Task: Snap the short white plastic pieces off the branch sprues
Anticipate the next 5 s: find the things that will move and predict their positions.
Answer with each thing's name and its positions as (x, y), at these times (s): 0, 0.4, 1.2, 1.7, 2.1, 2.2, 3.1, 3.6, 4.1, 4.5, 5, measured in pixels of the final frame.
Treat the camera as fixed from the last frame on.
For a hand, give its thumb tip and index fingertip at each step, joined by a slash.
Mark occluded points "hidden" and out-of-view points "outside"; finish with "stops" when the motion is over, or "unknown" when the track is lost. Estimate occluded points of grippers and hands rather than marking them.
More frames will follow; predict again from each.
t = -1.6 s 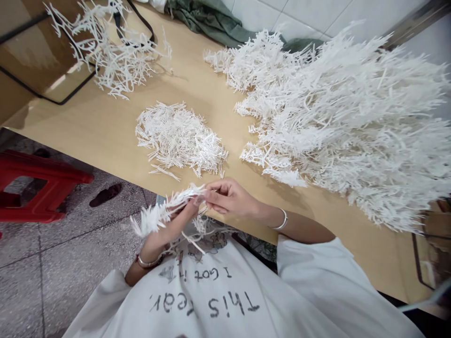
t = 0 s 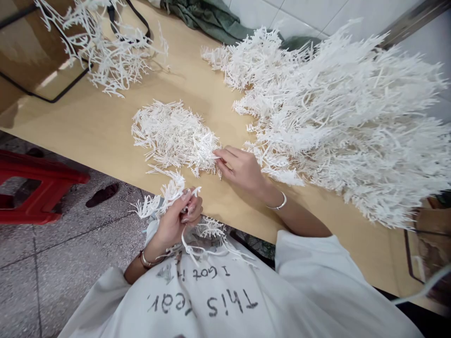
white plastic branch sprue: (176, 199) (174, 201) (182, 211) (175, 224) (179, 216) (178, 217) (171, 218) (171, 212) (176, 214) (187, 222) (177, 217)
short white plastic piece: hidden hidden hidden hidden hidden hidden (207, 190) (211, 162) hidden hidden hidden
short white plastic piece: hidden hidden hidden hidden hidden hidden hidden hidden hidden (210, 221) (216, 158)
left hand: (191, 190)/(188, 211) (191, 191)/(184, 213) (206, 204)/(199, 224) (202, 211)/(195, 201) (197, 215)/(190, 233) (198, 216)/(185, 233) (179, 219)/(167, 229) (199, 199)/(183, 215) (200, 203)/(195, 214) (202, 219)/(192, 229) (204, 215)/(191, 229)
right hand: (219, 159)/(213, 156) (221, 155)/(214, 154) (205, 198)/(215, 204) (206, 210)/(215, 222) (206, 228)/(216, 235) (206, 226)/(226, 232) (212, 199)/(228, 206) (212, 174)/(215, 169) (205, 210)/(215, 222) (213, 219)/(234, 227) (219, 162)/(224, 170)

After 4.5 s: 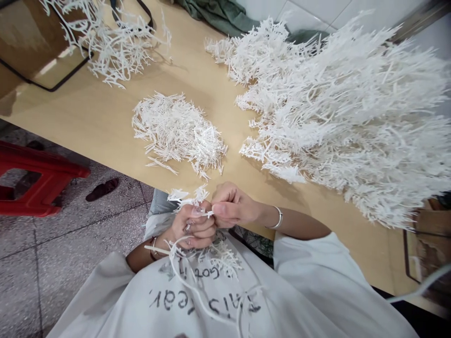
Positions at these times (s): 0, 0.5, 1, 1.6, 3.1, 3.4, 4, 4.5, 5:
white plastic branch sprue: (187, 214) (176, 209) (178, 212) (175, 215) (180, 218) (161, 221) (173, 214) (186, 217) (175, 223)
short white plastic piece: (210, 213) (217, 152) hidden hidden hidden hidden hidden hidden hidden
short white plastic piece: hidden hidden hidden hidden hidden hidden hidden (210, 211) (241, 200)
left hand: (202, 211)/(192, 222) (204, 207)/(190, 221) (210, 211)/(198, 215) (202, 205)/(192, 231) (201, 211)/(195, 231) (173, 205)/(173, 220) (195, 184)/(191, 204) (200, 201)/(195, 218) (185, 198)/(182, 214)
right hand: (213, 211)/(234, 220) (220, 156)/(225, 164) (204, 207)/(210, 204) (209, 206)/(221, 215) (208, 214)/(230, 222) (228, 200)/(248, 205) (211, 177)/(209, 177) (214, 209)/(226, 218) (235, 198)/(252, 206)

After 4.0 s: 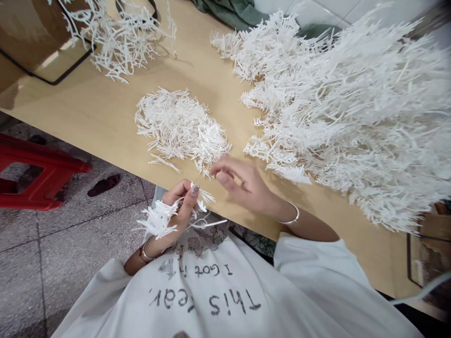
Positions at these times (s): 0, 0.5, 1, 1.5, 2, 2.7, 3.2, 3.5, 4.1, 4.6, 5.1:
white plastic branch sprue: (175, 212) (189, 216) (177, 222) (178, 212) (182, 229) (197, 219) (194, 214) (190, 207) (193, 206) (193, 219) (186, 208)
short white plastic piece: hidden (214, 210) (246, 200) (220, 149) hidden hidden hidden hidden hidden hidden hidden
short white plastic piece: hidden hidden hidden hidden hidden hidden hidden hidden hidden (211, 206) (225, 148)
left hand: (198, 183)/(194, 202) (204, 200)/(198, 217) (188, 197)/(184, 213) (205, 196)/(207, 204) (228, 258)/(227, 194) (193, 219)/(202, 229) (189, 212)/(194, 219) (187, 203)/(190, 203) (197, 200)/(193, 209) (201, 209)/(195, 216) (187, 197)/(185, 208)
right hand: (214, 176)/(212, 176) (218, 208)/(230, 218) (241, 198)/(256, 206) (219, 150)/(227, 149) (212, 224)/(214, 227) (216, 253)/(228, 244) (205, 225)/(209, 224) (204, 220)/(211, 216) (202, 200)/(211, 208) (209, 207)/(235, 206) (224, 150)/(240, 162)

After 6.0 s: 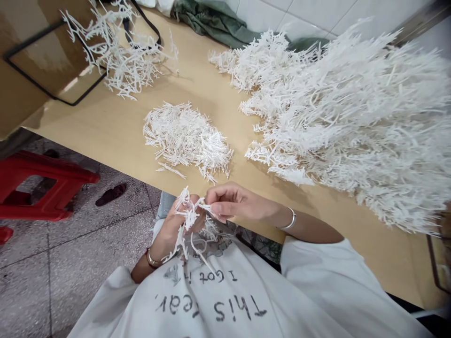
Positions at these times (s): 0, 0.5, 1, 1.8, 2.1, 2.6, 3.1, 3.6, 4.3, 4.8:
white plastic branch sprue: (190, 214) (186, 205) (201, 201) (201, 226) (200, 224) (202, 214) (204, 224) (187, 215) (209, 203) (208, 214)
short white plastic piece: (209, 207) (215, 164) hidden hidden hidden hidden hidden hidden hidden hidden
short white plastic piece: hidden hidden hidden (219, 212) (233, 203) hidden hidden hidden hidden hidden
short white plastic piece: hidden hidden hidden hidden hidden hidden (210, 206) (224, 179) hidden hidden
left hand: (198, 204)/(191, 220) (192, 191)/(186, 204) (209, 187)/(203, 205) (208, 205)/(202, 215) (202, 188)/(197, 201) (209, 182)/(203, 197) (208, 192)/(200, 206) (188, 182)/(181, 199) (221, 207)/(214, 209) (197, 214)/(210, 219)
right hand: (210, 213)/(217, 217) (217, 168)/(227, 177) (231, 201)/(227, 201) (221, 217)/(229, 230) (230, 196)/(233, 211) (218, 174)/(228, 182) (212, 205)/(215, 217) (226, 179)/(232, 195) (215, 196)/(221, 194) (217, 205)/(223, 207)

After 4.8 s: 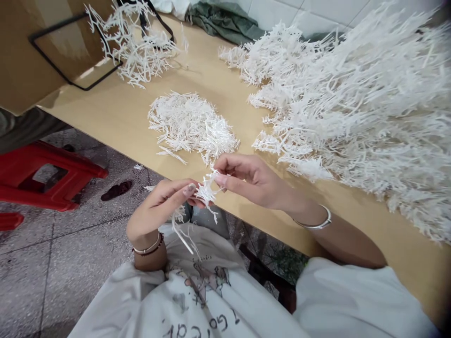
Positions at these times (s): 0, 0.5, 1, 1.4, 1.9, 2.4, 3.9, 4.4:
white plastic branch sprue: (204, 192) (197, 185) (192, 183) (188, 186) (192, 209) (186, 221) (205, 177) (203, 179)
left hand: (192, 193)/(207, 201) (203, 196)/(198, 188) (204, 184)/(201, 180) (202, 182)/(197, 189) (200, 200)/(192, 209) (184, 198)/(186, 206) (217, 196)/(204, 159) (197, 180)/(208, 180)
right hand: (214, 180)/(221, 185) (214, 170)/(217, 179) (214, 188)/(214, 194) (203, 196)/(216, 190) (211, 211)/(226, 225) (231, 163)/(244, 182) (213, 183)/(213, 196) (208, 189)/(204, 199)

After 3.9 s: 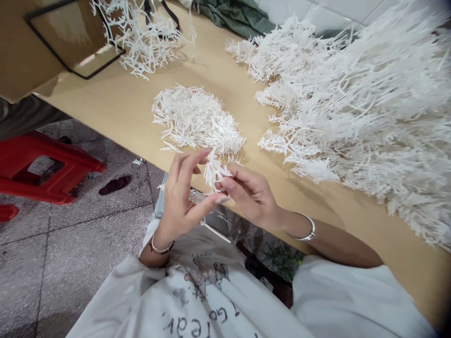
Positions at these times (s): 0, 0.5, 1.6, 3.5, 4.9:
white plastic branch sprue: (215, 175) (212, 177) (217, 181) (232, 211) (247, 201)
left hand: (227, 195)/(214, 156) (206, 177)/(216, 178) (209, 178)/(202, 193) (211, 187)/(205, 204) (193, 161)/(188, 190)
right hand: (224, 182)/(222, 194) (218, 187)/(213, 198) (211, 185)/(232, 201) (221, 198)/(242, 212) (238, 174)/(250, 198)

